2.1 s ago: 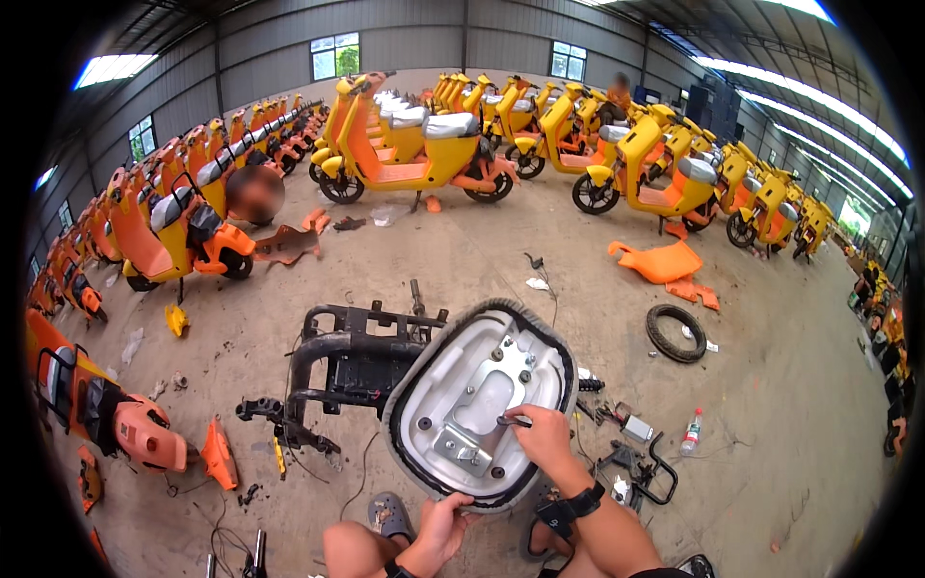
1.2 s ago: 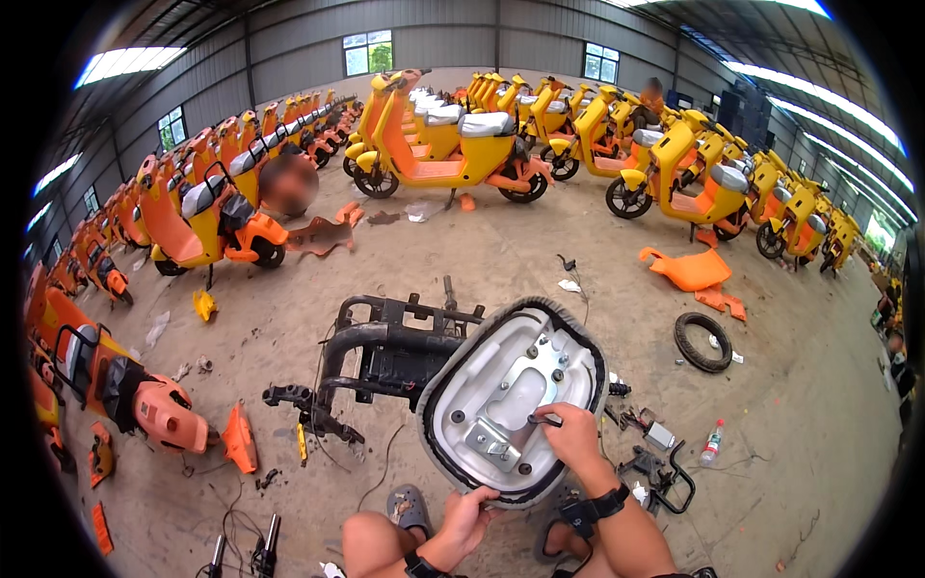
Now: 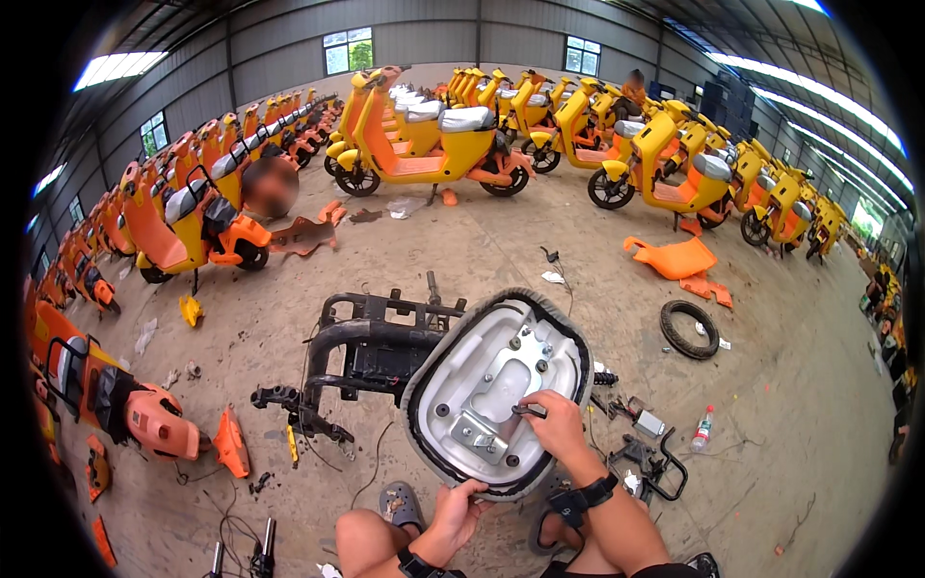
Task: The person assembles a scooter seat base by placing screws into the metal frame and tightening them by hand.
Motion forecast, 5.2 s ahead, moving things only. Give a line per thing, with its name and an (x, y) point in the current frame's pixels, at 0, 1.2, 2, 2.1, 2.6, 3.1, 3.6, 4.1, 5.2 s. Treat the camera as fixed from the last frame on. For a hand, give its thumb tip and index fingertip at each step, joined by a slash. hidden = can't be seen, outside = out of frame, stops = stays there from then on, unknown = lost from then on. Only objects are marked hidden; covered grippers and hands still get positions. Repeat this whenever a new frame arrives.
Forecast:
small metal wrench: (539, 413) (537, 413) (541, 407) (543, 407) (542, 407) (539, 410) (544, 405) (549, 405) (522, 439)

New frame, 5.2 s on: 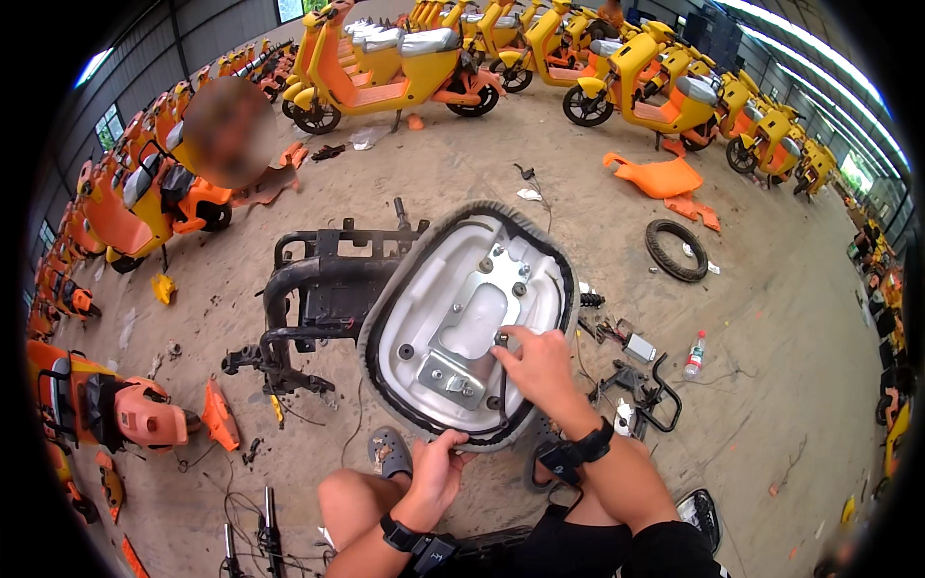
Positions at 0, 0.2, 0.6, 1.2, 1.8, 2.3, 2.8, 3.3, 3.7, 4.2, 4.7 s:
small metal wrench: (503, 376) (502, 376) (502, 378) (503, 380) (519, 363) (505, 312) (492, 316) stops
right hand: (499, 350)/(505, 335) (495, 354)/(501, 333) (494, 358)/(499, 335) (497, 358)/(499, 335) (516, 333)/(519, 305) (489, 306)/(478, 292) (472, 318)/(468, 300) (466, 315)/(466, 301) (478, 316)/(466, 304) stops

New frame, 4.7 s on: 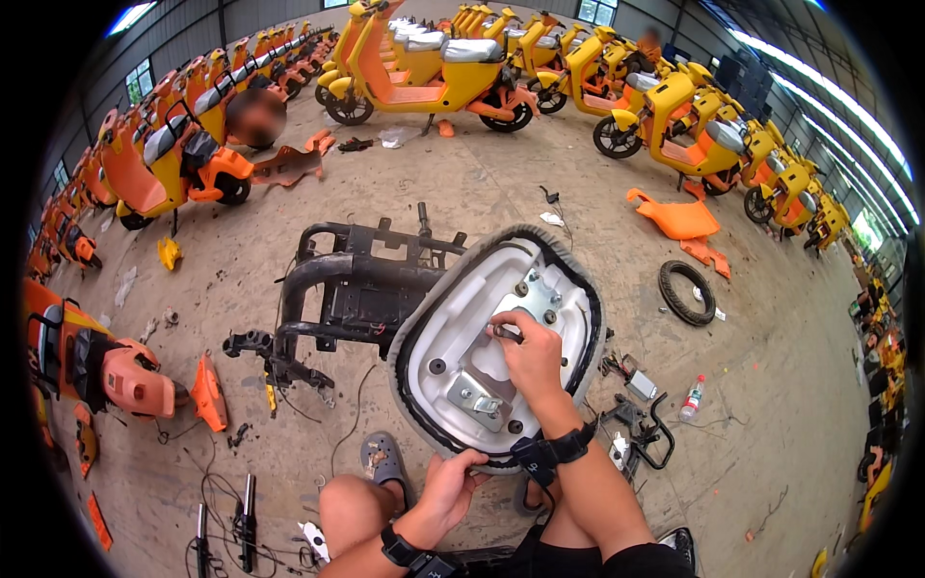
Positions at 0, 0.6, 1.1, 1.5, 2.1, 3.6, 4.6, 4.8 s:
small metal wrench: (515, 337) (510, 338) (512, 340) (507, 337) (516, 349) (543, 336) (546, 332) (535, 334)
left hand: (482, 455)/(484, 445) (480, 456)/(482, 444) (477, 458)/(482, 444) (471, 458)/(475, 447) (456, 456)/(464, 447) (453, 458)/(461, 452) (461, 456)/(463, 441) (464, 456)/(464, 439)
right hand: (503, 337)/(497, 321) (490, 336)/(494, 324) (491, 337)/(491, 324) (489, 335)/(491, 324) (495, 339)/(483, 326) (478, 333)/(481, 323) stops

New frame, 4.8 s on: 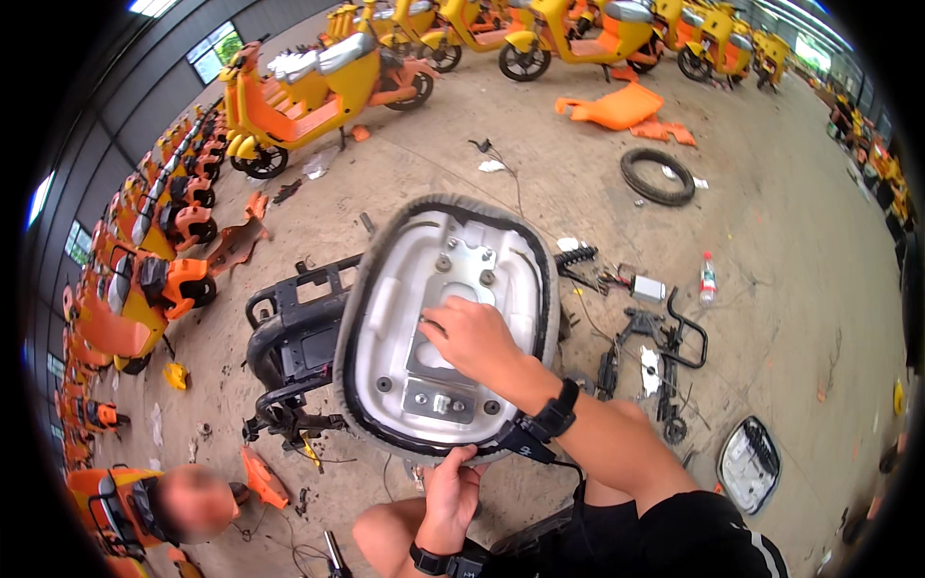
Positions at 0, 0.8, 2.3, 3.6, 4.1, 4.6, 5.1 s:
scooter seat base with metal bracket: (447, 327) (449, 327) (444, 328) (465, 322) (464, 322) (462, 323) (454, 333)
small metal wrench: (481, 303) (440, 332) (446, 320) (466, 313) (462, 313) (465, 311) (468, 307)
left hand: (468, 448)/(466, 430) (468, 448)/(466, 433) (485, 438)/(484, 429) (499, 429)/(497, 419) (501, 426)/(497, 415) (496, 425)/(493, 417) (491, 442)/(481, 428)
right hand: (427, 330)/(428, 319) (428, 333)/(424, 312) (431, 325)/(429, 314) (445, 319)/(442, 309) (449, 312)/(441, 303) (460, 310)/(446, 304) (446, 310)/(437, 283)

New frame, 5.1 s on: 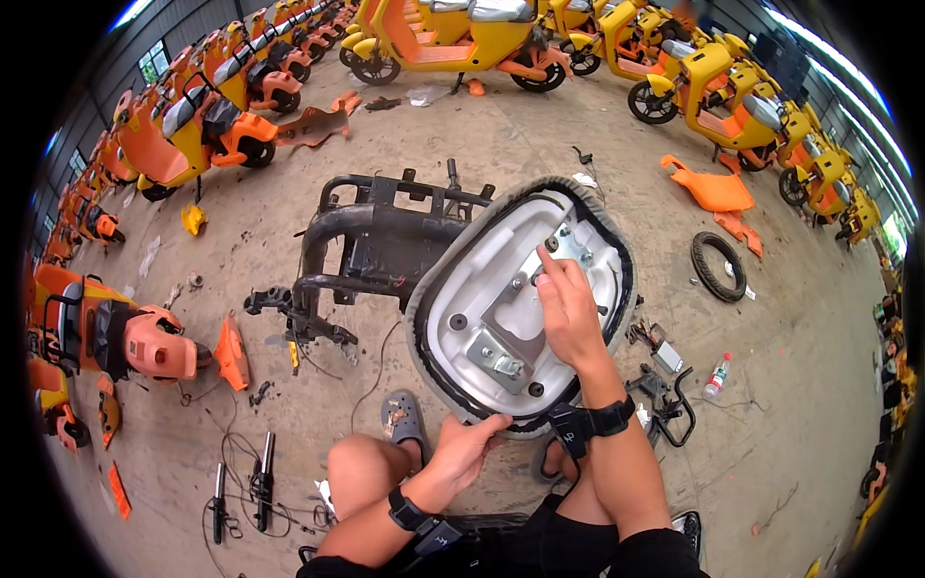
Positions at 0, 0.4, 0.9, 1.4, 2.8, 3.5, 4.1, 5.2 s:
small metal wrench: (551, 290) (559, 288) (552, 295) (543, 302) (549, 283) (545, 306) (523, 319) (539, 308)
right hand: (537, 283)/(538, 255) (533, 284)/(532, 273) (530, 289)/(526, 276) (532, 304)/(538, 284) (548, 292)/(539, 277) (534, 307)/(532, 289) (524, 300)/(520, 295) (534, 308)/(533, 286)

